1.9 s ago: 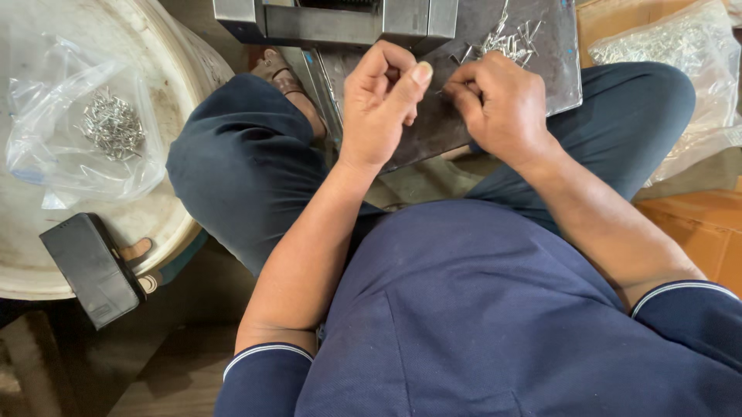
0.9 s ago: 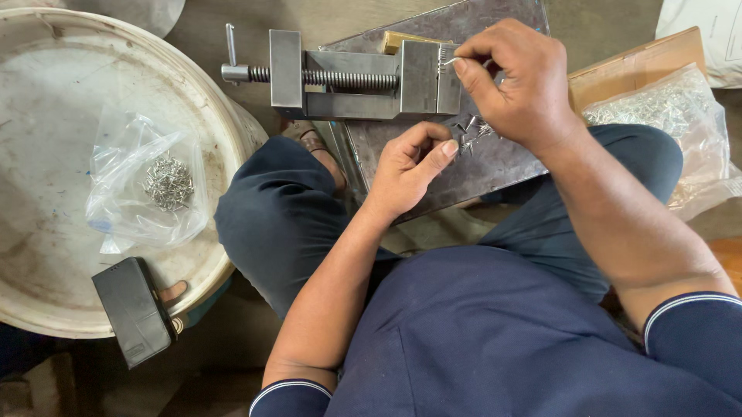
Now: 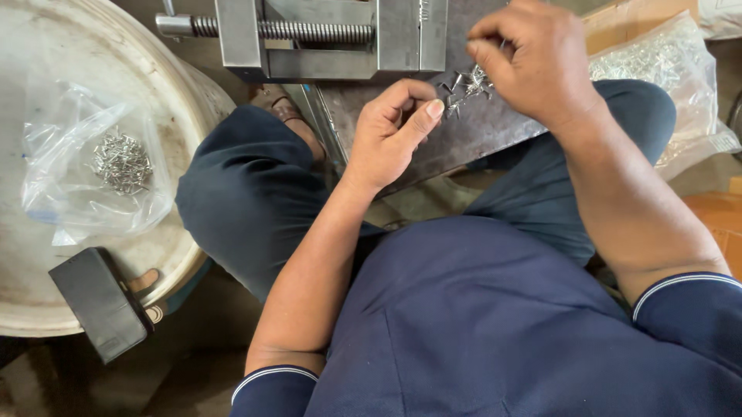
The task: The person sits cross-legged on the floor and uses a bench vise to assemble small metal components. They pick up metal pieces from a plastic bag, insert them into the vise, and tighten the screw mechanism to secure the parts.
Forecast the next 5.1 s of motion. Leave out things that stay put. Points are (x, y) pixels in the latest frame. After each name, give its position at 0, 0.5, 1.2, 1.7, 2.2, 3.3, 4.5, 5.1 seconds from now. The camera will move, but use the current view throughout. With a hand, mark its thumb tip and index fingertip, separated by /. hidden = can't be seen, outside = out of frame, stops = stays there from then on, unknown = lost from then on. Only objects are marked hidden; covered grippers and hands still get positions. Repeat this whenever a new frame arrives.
left hand: (438, 107)/(436, 109) (439, 110)/(437, 108) (441, 110)/(438, 110) (442, 111)/(437, 109) (439, 107)/(436, 107) (446, 111)/(442, 101) (448, 103)/(452, 103) (453, 109)/(451, 112)
right hand: (477, 46)/(480, 39) (463, 79)/(467, 74) (457, 86)/(463, 81) (449, 87)/(469, 82) (473, 101)/(476, 92) (467, 106)/(476, 101) (467, 111)/(469, 98) (474, 101)/(468, 97)

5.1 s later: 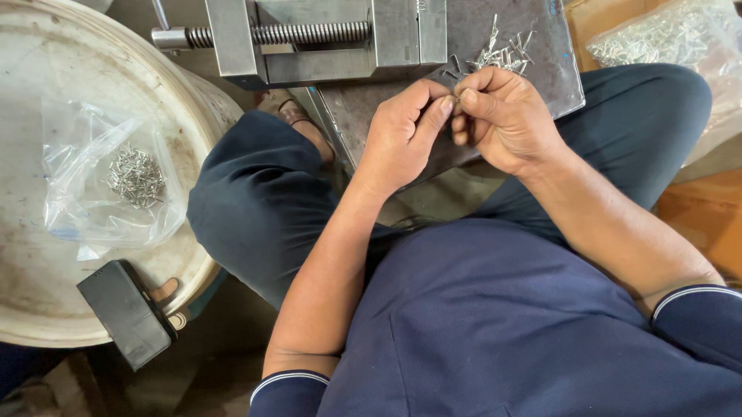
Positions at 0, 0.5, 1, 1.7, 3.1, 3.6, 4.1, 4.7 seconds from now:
small silver metal pin: (454, 96) (446, 100) (453, 68) outside hidden hidden hidden hidden
small silver metal pin: hidden hidden (434, 90) (439, 96) (438, 42) (421, 9) stops
left hand: (450, 103)/(448, 106) (434, 98)/(434, 114) (417, 89)/(426, 109) (425, 94)/(430, 116) (428, 91)/(435, 108) (442, 101)/(450, 103) stops
right hand: (473, 93)/(466, 89) (452, 105)/(457, 94) (465, 69)/(466, 60) outside (459, 34)/(467, 36) (440, 9)/(438, 11) (436, 6)/(436, 3) (433, 6)/(432, 4)

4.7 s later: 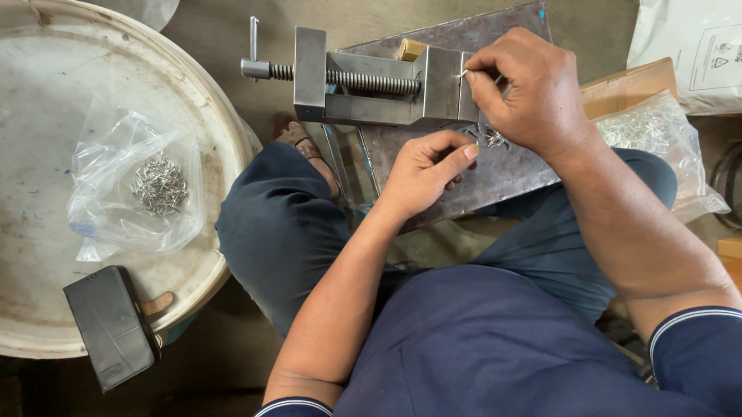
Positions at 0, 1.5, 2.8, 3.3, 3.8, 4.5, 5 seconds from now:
small silver metal pin: (477, 144) (475, 153) (464, 78) hidden hidden hidden hidden
small silver metal pin: hidden hidden hidden (472, 146) (466, 149) (481, 145) (467, 86)
left hand: (473, 152)/(476, 155) (463, 148)/(463, 166) (458, 142)/(464, 149) (450, 135)/(457, 142) (456, 142)/(462, 147) (475, 157)/(479, 164) (478, 162)/(476, 162)
right hand: (477, 75)/(477, 73) (477, 161)/(482, 143) (499, 81)/(494, 71) (485, 157)/(485, 146) (474, 154)/(476, 147) (487, 147)/(492, 141) (482, 86)/(486, 85)

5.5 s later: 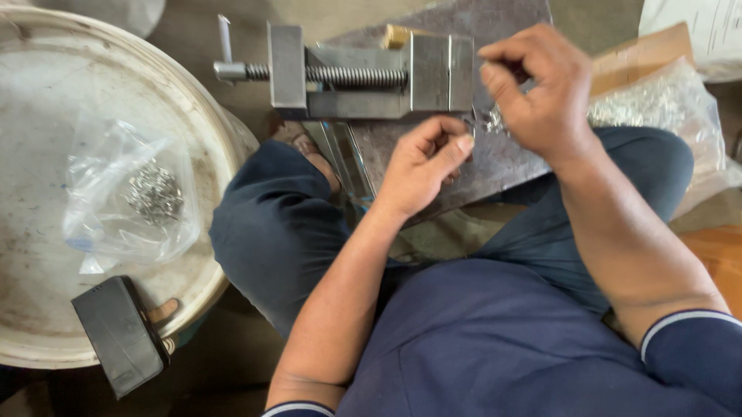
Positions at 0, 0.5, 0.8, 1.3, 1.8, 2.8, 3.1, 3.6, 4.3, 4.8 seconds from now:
small silver metal pin: hidden hidden hidden (468, 129) (462, 69) (454, 70) (458, 67) hidden hidden hidden
left hand: (467, 141)/(468, 139) (458, 134)/(460, 135) (462, 138)/(463, 139) (463, 139)/(475, 144) (463, 137)/(467, 141) (467, 139)/(467, 140) (468, 136)/(469, 138) (429, 125)/(430, 137) (437, 126)/(439, 136) (438, 126)/(439, 137)
right hand: (491, 65)/(490, 57) (484, 104)/(482, 97) (483, 105)/(482, 98) (476, 131)/(479, 123) (480, 71)/(484, 68) (462, 74)/(464, 69) (475, 77)/(473, 65) (449, 122)/(446, 86) (445, 124)/(459, 71) (492, 122)/(499, 117)

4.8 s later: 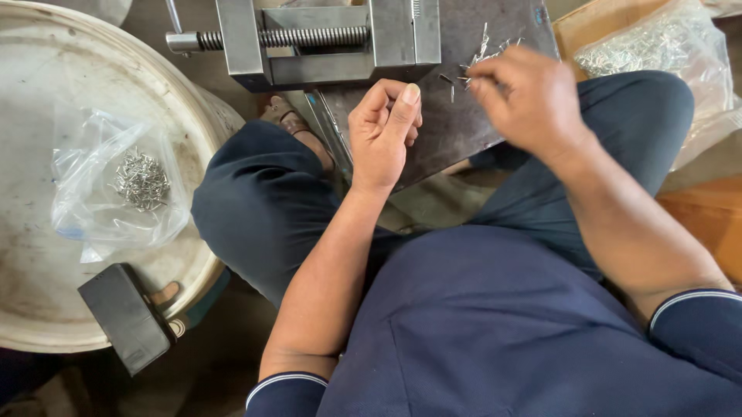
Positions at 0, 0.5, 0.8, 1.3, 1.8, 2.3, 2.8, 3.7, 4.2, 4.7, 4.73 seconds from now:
small silver metal pin: (452, 93) (454, 99) (456, 102) (458, 108) (436, 41) (424, 30) (420, 34) hidden hidden hidden hidden
small silver metal pin: hidden hidden hidden hidden hidden hidden hidden (445, 80) (447, 93) (449, 105) (448, 106)
left hand: (410, 92)/(414, 104) (435, 99)/(433, 105) (455, 108)/(444, 114) (456, 117)/(460, 123) (436, 106)/(435, 95) (443, 112)/(436, 96) (444, 115)/(436, 93) (429, 110)/(427, 90) (427, 105)/(425, 90) (452, 117)/(456, 114) (452, 116)/(457, 115)
right hand: (472, 84)/(479, 77) (466, 95)/(470, 82) (467, 101)/(471, 92) (465, 110)/(466, 101) (453, 35)/(457, 33) (440, 30)/(440, 27) (431, 32)/(432, 31) (481, 63)/(481, 58) (448, 91)/(466, 84) (456, 94)/(457, 95) (456, 94)/(457, 95)

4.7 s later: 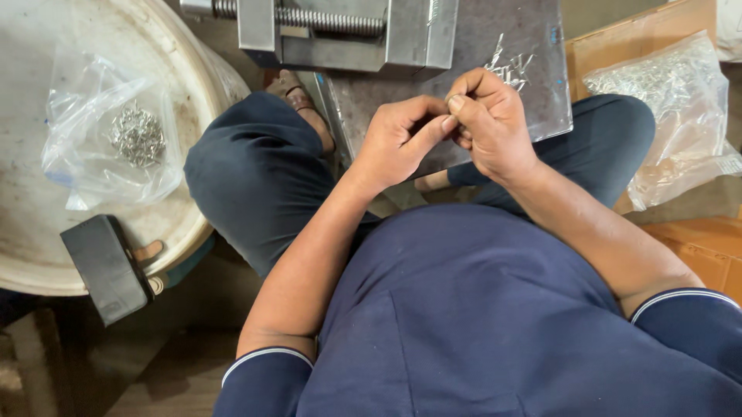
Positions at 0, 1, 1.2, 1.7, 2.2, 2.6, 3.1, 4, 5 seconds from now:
small silver metal pin: (449, 110) (426, 25) (425, 22) (426, 19) (427, 20) (423, 40) (423, 53) hidden hidden
left hand: (451, 121)/(456, 120) (437, 114)/(433, 104) (439, 116)/(434, 104) (441, 118)/(435, 106) (443, 118)/(436, 104) (440, 116)/(434, 106) (427, 109)/(428, 104) (435, 121)/(433, 113) (409, 128)/(401, 119)
right hand: (459, 99)/(459, 101) (443, 29)/(446, 26) (434, 20)/(443, 20) (433, 16)/(441, 20) (437, 16)/(444, 20) (433, 39)/(440, 37) (429, 54)/(432, 47) (441, 172)/(456, 101) (449, 133)/(452, 124)

